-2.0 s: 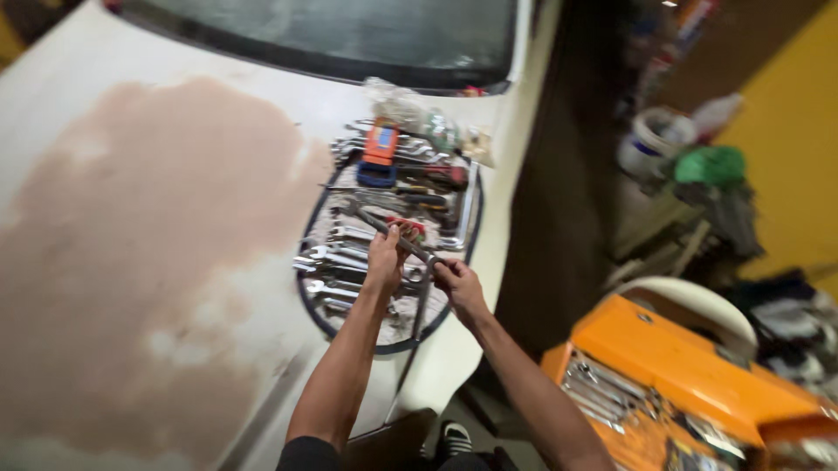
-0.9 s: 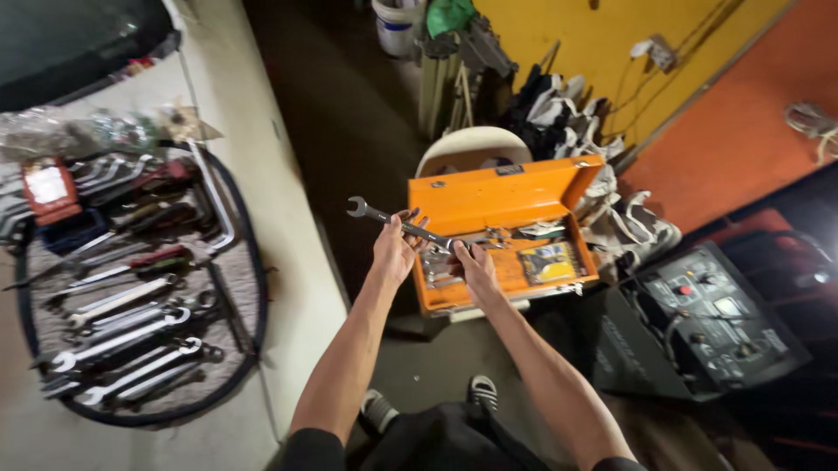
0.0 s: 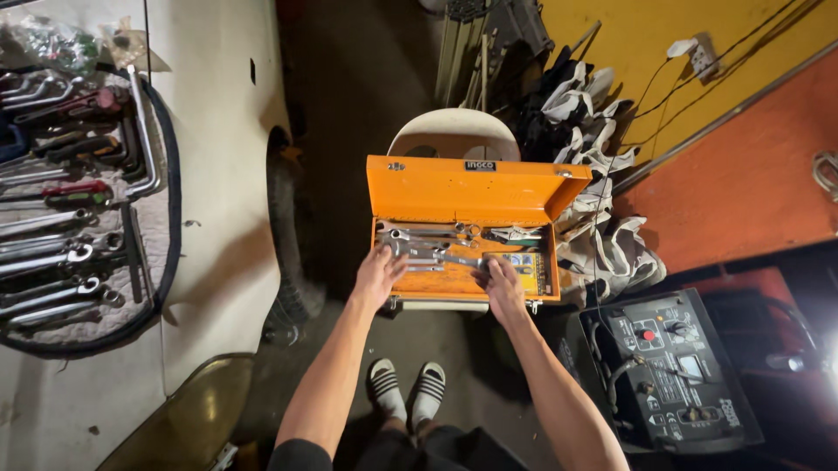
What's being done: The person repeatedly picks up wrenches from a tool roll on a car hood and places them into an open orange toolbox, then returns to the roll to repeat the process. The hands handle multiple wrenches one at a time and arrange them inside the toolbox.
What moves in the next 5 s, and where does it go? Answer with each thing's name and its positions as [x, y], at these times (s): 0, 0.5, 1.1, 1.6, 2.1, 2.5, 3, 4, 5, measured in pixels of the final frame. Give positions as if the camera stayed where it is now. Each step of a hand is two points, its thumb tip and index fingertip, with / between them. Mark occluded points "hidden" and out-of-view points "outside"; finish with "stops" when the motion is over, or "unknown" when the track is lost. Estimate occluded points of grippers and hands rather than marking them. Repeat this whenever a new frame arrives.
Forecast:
medium steel combination wrench: [436, 255] [432, 266] [427, 240] [426, 235] [428, 243] stops
short steel combination wrench: hidden hidden hidden hidden hidden hidden hidden [78, 322] [80, 302]
left hand: [386, 248]/[388, 243] [390, 264]/[390, 264] [403, 248]/[392, 241] [404, 245]/[395, 241] [405, 240]/[393, 221] [400, 223]/[385, 203] [284, 243]/[273, 230] [28, 344]/[32, 330] [76, 318]/[79, 309]
right hand: [495, 264]/[488, 257] [478, 268]/[479, 262] [468, 238]/[468, 231] [465, 238]/[471, 231] [466, 237]/[471, 225] [463, 222]/[466, 202] [367, 234]/[361, 205] [142, 302]/[125, 282] [105, 268]/[114, 269]

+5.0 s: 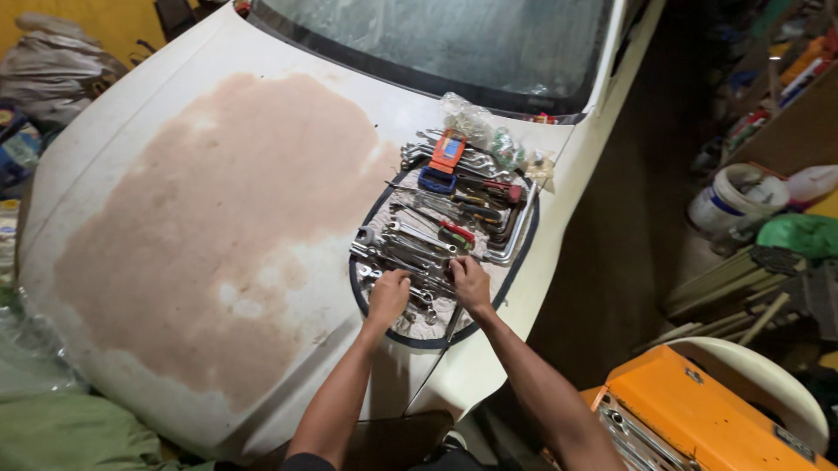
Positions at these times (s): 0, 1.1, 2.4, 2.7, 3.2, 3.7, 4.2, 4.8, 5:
short steel combination wrench: [422, 271] [604, 329] [616, 418] [611, 407] [606, 412] [611, 410] [633, 412] hidden hidden
left hand: [407, 278]/[407, 273] [586, 313]/[597, 320] [591, 397]/[591, 395] [584, 394]/[584, 389] [581, 392]/[576, 388] [588, 391]/[586, 386] [612, 369]/[615, 368] [570, 335]/[572, 329] [516, 317]/[520, 321]
right hand: [454, 261]/[452, 264] [647, 360]/[638, 361] [654, 442]/[651, 438] [648, 425]/[643, 419] [636, 421]/[639, 419] [645, 429]/[646, 420] [672, 416]/[675, 407] [650, 378]/[644, 363] [602, 362]/[595, 347]

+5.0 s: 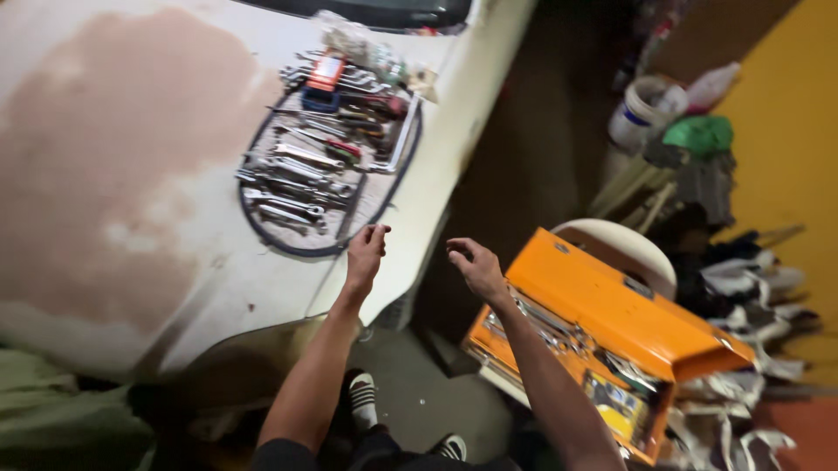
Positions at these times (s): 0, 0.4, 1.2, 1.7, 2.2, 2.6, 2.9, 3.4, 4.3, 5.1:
large steel combination wrench: hidden [311, 193] [311, 193] [306, 195] [305, 180] [326, 173] [356, 177] [434, 209] [532, 305] [521, 307]
left hand: [382, 227]/[389, 232] [347, 225]/[357, 219] [249, 185]/[255, 177] [249, 177]/[255, 173] [256, 160]/[257, 153] [288, 149]/[302, 157] [324, 152]/[339, 152] [409, 174]/[420, 176] [492, 276]/[493, 277] [485, 290]/[486, 293]
right hand: [452, 254]/[451, 243] [345, 199]/[342, 192] [338, 200]/[334, 192] [335, 206]/[340, 196] [334, 188]/[337, 185] [352, 187]/[352, 193] [387, 196]/[383, 204] [473, 242]/[474, 234] [585, 329]/[582, 328] [569, 323]/[570, 324]

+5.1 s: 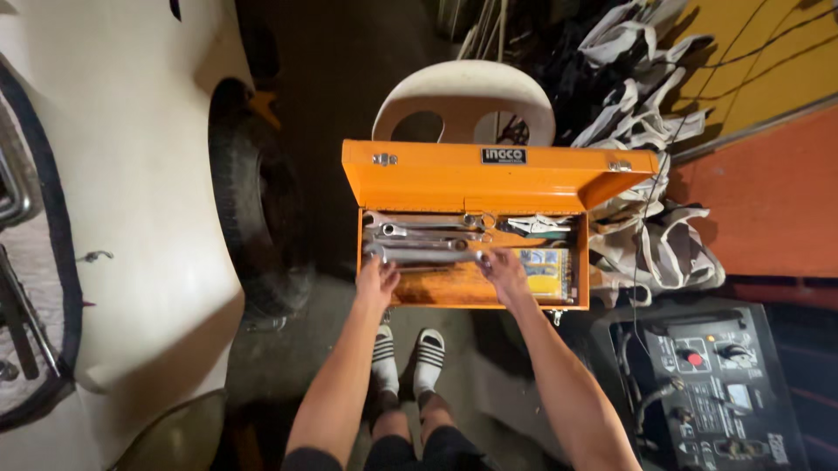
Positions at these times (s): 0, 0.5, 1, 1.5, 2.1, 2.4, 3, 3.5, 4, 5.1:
short steel combination wrench: [413, 252] [413, 252] [413, 252] [423, 250] [424, 267] [424, 267] [424, 267] [426, 259] [428, 261] [409, 296]
large steel combination wrench: [428, 255] [431, 270] [436, 275] [438, 262] [439, 238] stops
left hand: [378, 252]/[382, 253] [410, 282]/[410, 265] [408, 278]/[411, 275] [409, 271]/[414, 260] [412, 245]/[418, 234] [414, 242]/[417, 230] [411, 253]/[415, 240] [407, 274]/[415, 267] [401, 272]/[407, 259] [386, 273]/[373, 250]
right hand: [490, 251]/[490, 246] [488, 264]/[486, 256] [480, 270]/[478, 264] [486, 260]/[485, 253] [490, 240]/[491, 233] [487, 240]/[489, 234] [486, 243]/[500, 229] [456, 275]/[456, 268] [457, 270]/[457, 257] [444, 260]/[452, 237]

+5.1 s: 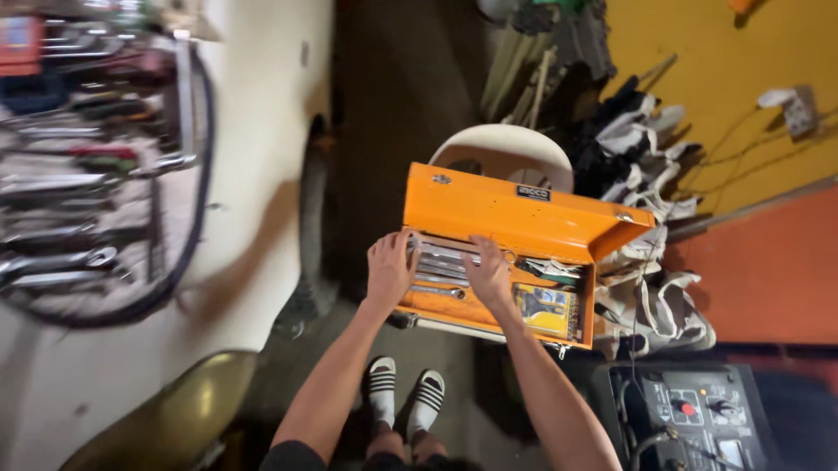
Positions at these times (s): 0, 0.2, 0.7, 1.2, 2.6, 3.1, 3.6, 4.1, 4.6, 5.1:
slim steel wrench: [52, 182] [52, 182] [52, 182] [52, 182] [52, 182] [71, 214] [84, 215] [92, 211] [134, 205] [168, 234]
left hand: [418, 252]/[410, 232] [397, 254]/[386, 234] [225, 299]/[217, 285] [96, 310]/[97, 299] [38, 279]/[44, 268] [40, 286]/[48, 276] [54, 282]/[63, 273] [79, 259]/[84, 247] [146, 239]/[143, 216] [132, 230]/[155, 220]
right hand: [465, 254]/[473, 236] [447, 243]/[454, 221] [302, 289]/[298, 263] [161, 304]/[154, 286] [101, 236]/[95, 229] [120, 213]/[113, 208] [116, 218]/[123, 208] [145, 212]/[118, 187] [178, 206]/[163, 186] [214, 236]/[217, 222]

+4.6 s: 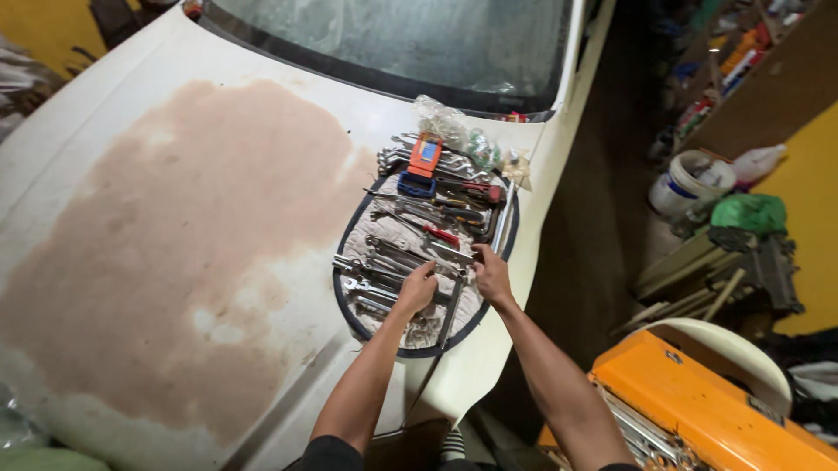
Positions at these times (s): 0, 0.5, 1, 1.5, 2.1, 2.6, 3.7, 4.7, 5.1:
slim steel wrench: [452, 251] [482, 279] [573, 324] [669, 397] [627, 426] [612, 410] [613, 398] hidden hidden
left hand: [434, 276]/[434, 259] [456, 268]/[465, 266] [537, 301]/[542, 299] [626, 378]/[623, 371] [599, 414]/[600, 402] [587, 400]/[585, 398] [587, 394]/[589, 391] [547, 349]/[540, 349] [449, 319]/[444, 317]
right hand: [478, 262]/[474, 246] [515, 292]/[512, 283] [619, 352]/[607, 340] [716, 429]/[708, 415] [653, 452]/[650, 446] [631, 430]/[633, 426] [633, 423]/[632, 416] [606, 355]/[598, 340] [498, 330]/[493, 320]

